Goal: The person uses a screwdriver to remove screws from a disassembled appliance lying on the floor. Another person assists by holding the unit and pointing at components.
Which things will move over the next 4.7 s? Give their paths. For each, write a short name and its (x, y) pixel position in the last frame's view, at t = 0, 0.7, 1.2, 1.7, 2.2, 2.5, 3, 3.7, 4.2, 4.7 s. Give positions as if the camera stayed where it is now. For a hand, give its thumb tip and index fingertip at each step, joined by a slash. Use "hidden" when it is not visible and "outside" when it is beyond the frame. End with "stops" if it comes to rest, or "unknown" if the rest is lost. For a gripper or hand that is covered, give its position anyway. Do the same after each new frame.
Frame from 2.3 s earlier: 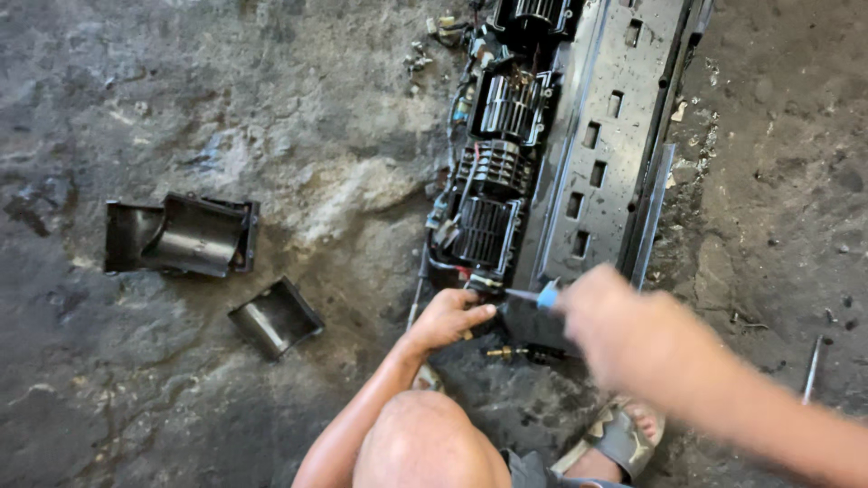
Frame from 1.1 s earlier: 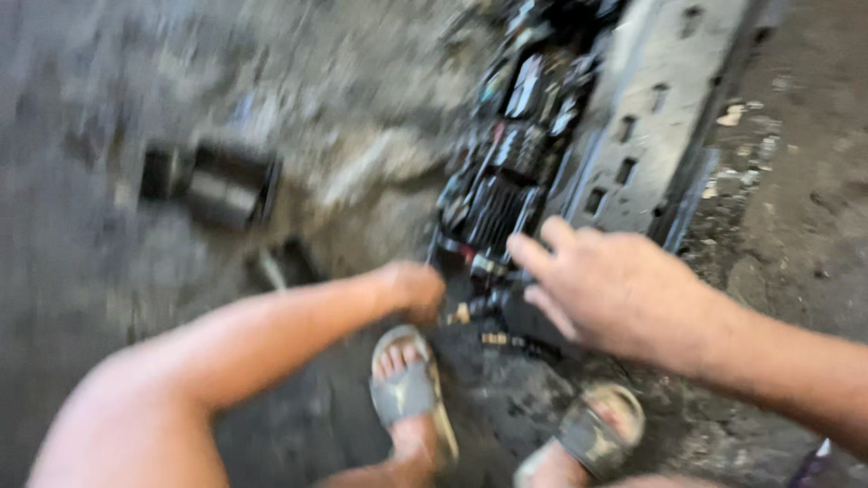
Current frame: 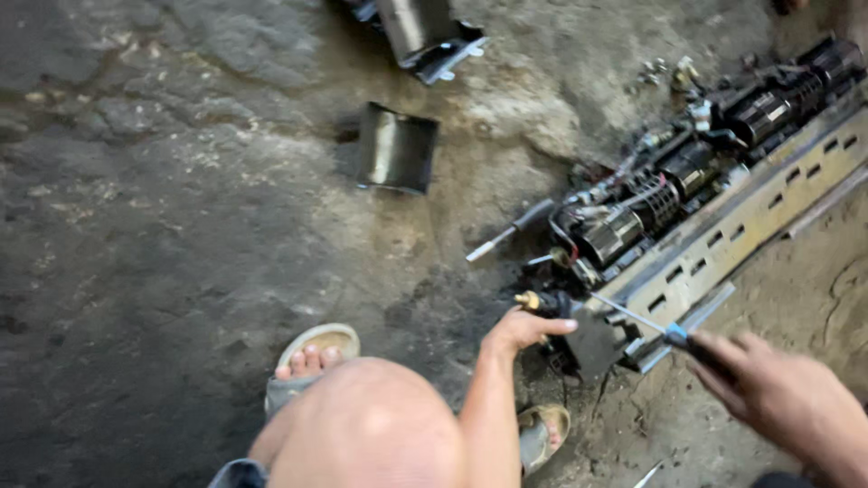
blue and black screwdriver: (674, 335) (695, 335) (682, 330) (675, 327) (677, 336) (664, 337) (664, 334) (651, 333) (668, 368) (655, 415)
long black appliance unit with blower fans: (719, 210) (707, 195) (701, 199) (706, 197) (715, 203) (714, 203) (716, 205) (719, 226) (703, 238) (703, 238)
left hand: (572, 326)/(565, 317) (581, 323)/(567, 312) (583, 323)/(564, 309) (583, 322)/(561, 307) (582, 323)/(562, 311) (582, 324)/(563, 310) (580, 321)/(555, 306) (574, 323)/(561, 315) (462, 300)/(452, 304) (576, 291)/(573, 293)
right hand: (696, 375)/(694, 336) (769, 377)/(711, 350) (716, 358)/(717, 304) (709, 378)/(707, 341) (704, 365)/(729, 375) (709, 389)/(689, 351) (684, 362)/(680, 341) (662, 352)/(673, 335) (685, 406)/(685, 376) (659, 457)/(668, 425)

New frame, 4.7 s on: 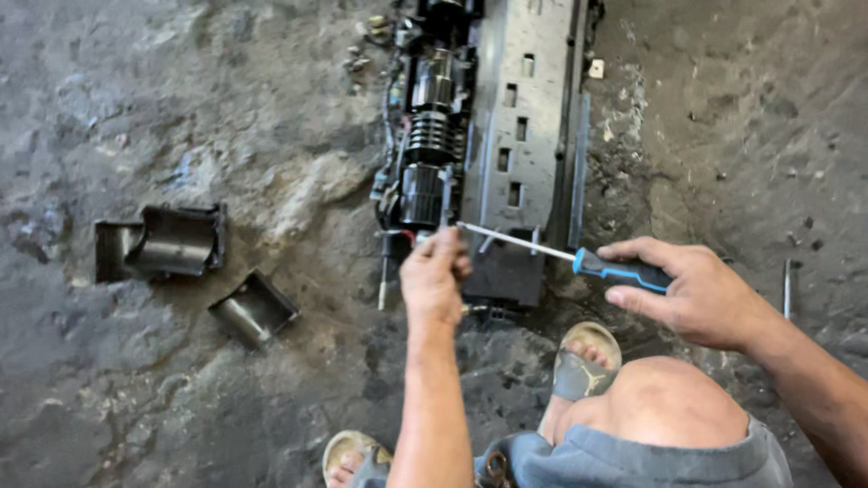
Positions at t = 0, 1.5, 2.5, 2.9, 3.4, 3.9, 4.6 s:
blue and black screwdriver: (579, 262) (650, 355) (658, 359) (640, 335) (582, 283) (584, 269) (582, 267)
long black appliance unit with blower fans: (495, 75) (495, 75) (495, 75) (495, 75) (495, 75) (495, 75) (505, 58)
left hand: (448, 231)/(456, 230) (543, 284)/(544, 283) (553, 291)/(555, 292) (568, 298)/(546, 289) (557, 291)/(574, 292) (535, 287)/(570, 289) (533, 280)/(549, 274)
right hand: (610, 296)/(607, 255) (679, 380)/(672, 356) (687, 388)/(685, 362) (662, 366)/(663, 329) (603, 331)/(595, 308) (589, 282)/(591, 237) (611, 289)/(588, 240)

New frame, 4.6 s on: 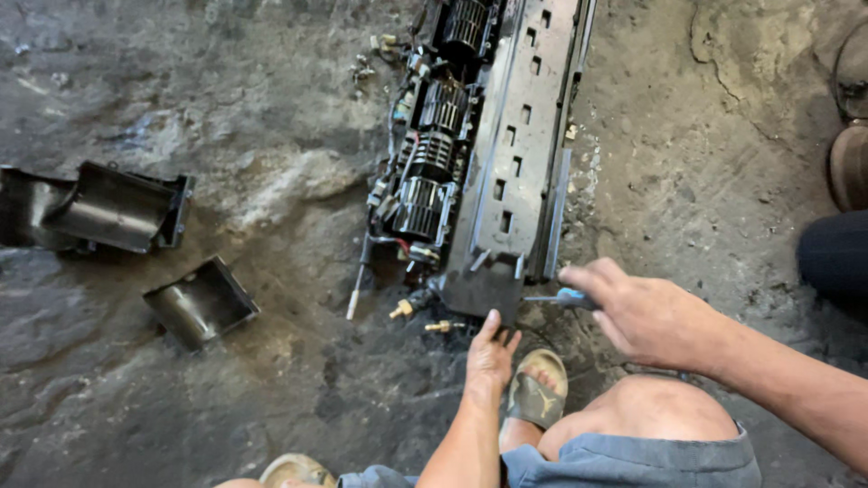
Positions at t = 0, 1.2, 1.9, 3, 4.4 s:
left hand: (494, 309)/(502, 306) (503, 308)/(496, 305) (502, 306)/(501, 305) (516, 302)/(514, 303) (517, 300)/(514, 299)
right hand: (590, 318)/(572, 275) (598, 300)/(606, 273) (582, 301)/(612, 300) (588, 288)/(611, 306) (591, 289)/(600, 270)

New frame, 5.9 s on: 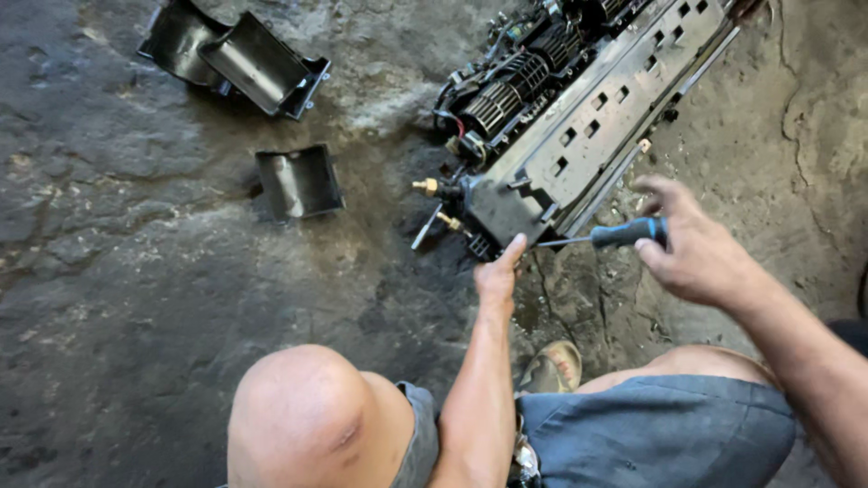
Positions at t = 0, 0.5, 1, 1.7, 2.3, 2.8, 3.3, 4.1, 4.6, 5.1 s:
blue and black screwdriver: (597, 239) (637, 243) (612, 361) (646, 324) (566, 267) (529, 285) (543, 293) (573, 294) (565, 268) (546, 257)
left hand: (523, 239)/(513, 240) (514, 241)/(507, 244) (480, 282)/(485, 291) (538, 319)/(531, 309) (529, 263)/(533, 260) (447, 221)/(442, 214) (461, 224)/(468, 237) (485, 238)/(492, 243) (499, 268)/(490, 257) (496, 268)/(487, 256)
right hand: (632, 223)/(644, 189) (688, 236)/(698, 229) (608, 379)/(611, 378) (635, 318)/(637, 329) (558, 289)/(553, 274) (545, 320)/(539, 277) (563, 326)/(553, 287) (594, 322)/(585, 293) (604, 302)/(581, 269) (567, 277)/(560, 257)

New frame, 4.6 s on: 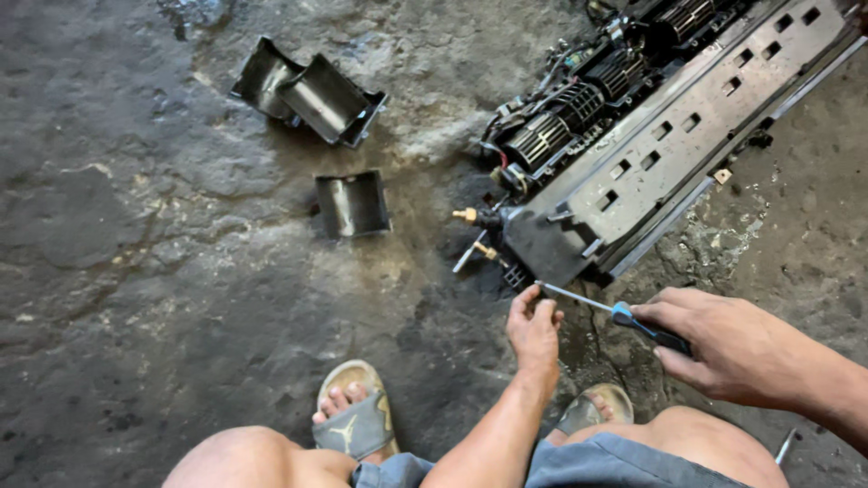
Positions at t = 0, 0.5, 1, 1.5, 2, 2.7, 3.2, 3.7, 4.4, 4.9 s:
blue and black screwdriver: (617, 312) (594, 298) (576, 280) (573, 276) (575, 276) (584, 279) (581, 278) (581, 281) (592, 274) (793, 360)
long black appliance unit with blower fans: (665, 106) (665, 106) (670, 101) (674, 96) (672, 101) (671, 107) (669, 111) (666, 112) (668, 117) (654, 125)
left hand: (550, 301)/(542, 289) (547, 300)/(539, 287) (524, 273)/(532, 270) (519, 272)/(526, 268) (517, 269)/(523, 267) (515, 271)/(522, 269) (507, 275)/(518, 271) (502, 277)/(515, 273) (499, 276)/(512, 272) (576, 358)/(566, 360)
right hand: (660, 356)/(636, 315) (615, 324)/(610, 300) (598, 274)/(624, 254) (602, 274)/(601, 213) (600, 275)/(600, 209) (613, 260)/(637, 253) (589, 285)/(578, 231) (594, 268)/(622, 263) (578, 281)/(613, 267) (726, 382)/(731, 363)

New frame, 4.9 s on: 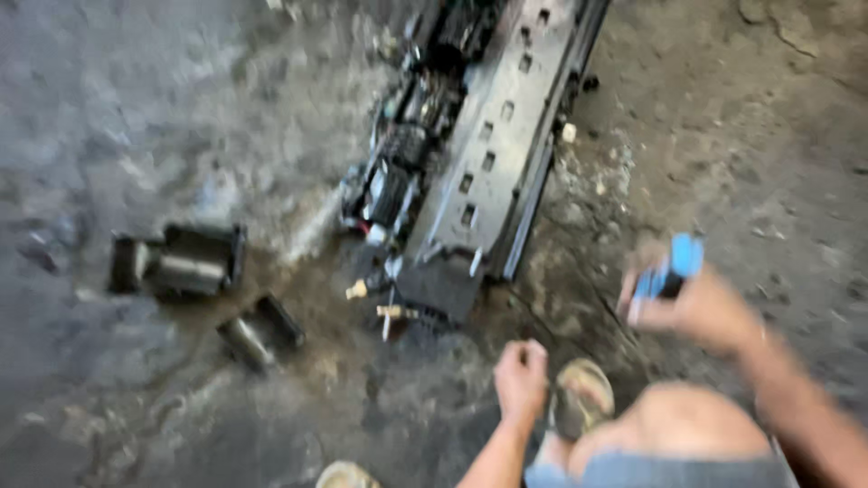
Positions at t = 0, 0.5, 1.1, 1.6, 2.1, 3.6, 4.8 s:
blue and black screwdriver: (671, 267) (542, 344) (703, 330) (689, 256) (594, 221) (595, 196) (635, 120)
left hand: (531, 343)/(527, 348) (526, 254)/(515, 212) (523, 228)/(492, 189) (543, 192)/(527, 166) (583, 221)/(580, 201) (504, 154)/(511, 157) (553, 180)/(547, 132)
right hand: (631, 314)/(629, 295) (527, 373)/(536, 360) (675, 325)/(678, 334) (681, 253)/(694, 254) (575, 226)/(570, 223) (647, 214)/(630, 199) (664, 138)/(670, 121)

